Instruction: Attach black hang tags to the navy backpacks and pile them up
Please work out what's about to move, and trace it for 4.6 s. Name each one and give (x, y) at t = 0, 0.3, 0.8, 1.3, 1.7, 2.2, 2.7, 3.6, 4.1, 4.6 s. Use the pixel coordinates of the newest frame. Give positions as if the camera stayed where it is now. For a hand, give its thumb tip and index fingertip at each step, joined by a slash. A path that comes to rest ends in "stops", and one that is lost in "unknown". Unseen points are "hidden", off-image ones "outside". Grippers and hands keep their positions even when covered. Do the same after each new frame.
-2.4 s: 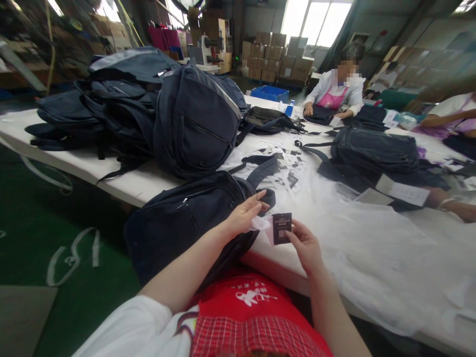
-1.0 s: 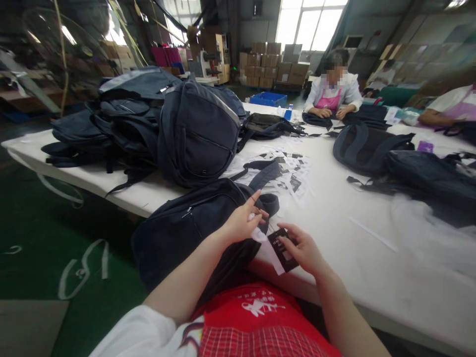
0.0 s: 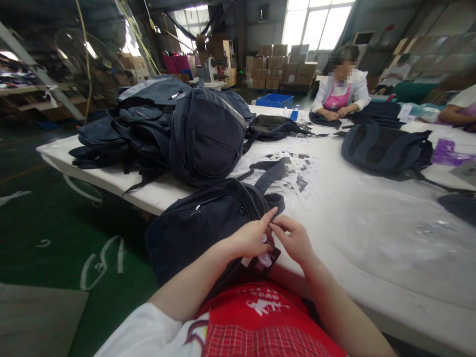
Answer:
navy backpack: (207, 230) (207, 230) (202, 233) (199, 240) (202, 240) (203, 239) (206, 235) (210, 234) (212, 231) (213, 227)
black hang tag: (264, 261) (259, 269) (233, 248) (245, 235) (243, 237) (245, 243) (248, 247) (261, 256) (264, 254) (276, 241)
crumpled white paper strips: (264, 258) (255, 262) (231, 240) (246, 227) hidden hidden hidden (255, 248) (253, 250) (251, 253)
left hand: (271, 249)/(275, 208) (262, 255)/(274, 232) (243, 221)/(246, 227) (254, 214)/(257, 218) (256, 218)/(256, 223) (259, 225)/(262, 227) (260, 230)/(260, 235) (274, 229)/(262, 240) unknown
right hand: (271, 226)/(270, 231) (279, 218)/(274, 219) (253, 204)/(259, 197) (267, 202)/(261, 206) (257, 217)/(248, 211) (260, 217)/(253, 214) (271, 227)/(267, 231) (313, 246)/(305, 261) (277, 285)/(269, 253) (286, 245)/(278, 238)

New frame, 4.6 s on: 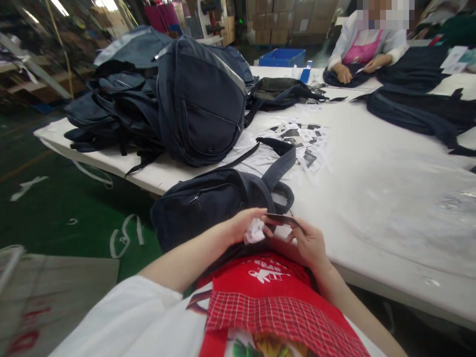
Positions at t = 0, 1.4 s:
black hang tag: (280, 220) (298, 234)
right hand: (291, 225)/(283, 218) (304, 237)/(295, 231)

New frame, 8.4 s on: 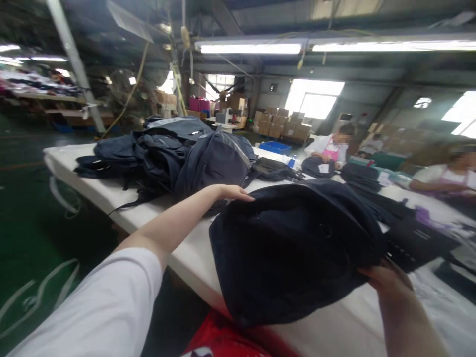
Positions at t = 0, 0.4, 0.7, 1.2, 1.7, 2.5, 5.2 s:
navy backpack: (297, 250) (262, 246) (271, 244) (288, 284) (304, 327) (291, 299) (293, 286)
black hang tag: (398, 273) (396, 269) (336, 257) hidden hidden hidden hidden
left hand: (251, 201)/(245, 203) (259, 197)/(253, 204) (295, 208)/(281, 215) (347, 254)/(329, 259) (377, 293)/(353, 292) (378, 298)/(360, 277) (330, 257)/(334, 255)
right hand: (350, 262)/(345, 241) (350, 254)/(343, 235) (339, 246)/(339, 247) (329, 273)/(331, 261) (383, 317)/(373, 314) (415, 306)/(403, 301) (336, 277)/(327, 268)

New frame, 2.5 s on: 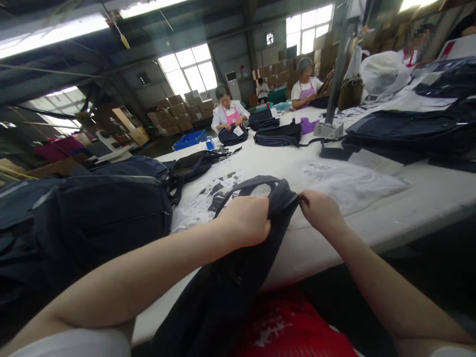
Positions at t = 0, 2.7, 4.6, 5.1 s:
navy backpack: (227, 278) (226, 265) (249, 258) (250, 263)
left hand: (271, 221)/(262, 213) (236, 219)/(243, 211) (282, 191)/(277, 195) unknown
right hand: (301, 198)/(297, 200) (254, 224)/(248, 222) (293, 214)/(288, 216) (293, 207)/(290, 211)

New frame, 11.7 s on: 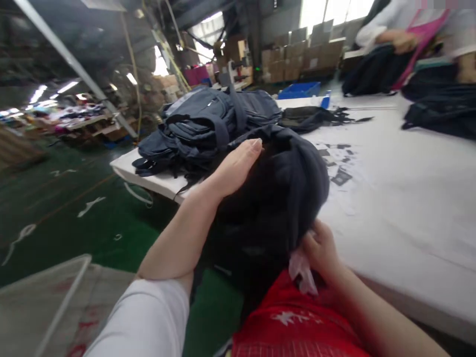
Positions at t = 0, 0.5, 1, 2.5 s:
navy backpack: (271, 198) (280, 191) (282, 169) (288, 332)
crumpled white paper strips: (301, 270) (320, 226) (313, 197) (356, 322)
left hand: (262, 148)/(265, 151) (295, 201)/(282, 183) (295, 144)/(276, 146) (293, 307)/(301, 276)
right hand: (295, 227)/(292, 229) (315, 184)/(307, 187) (304, 160)/(297, 158) (323, 296)/(312, 275)

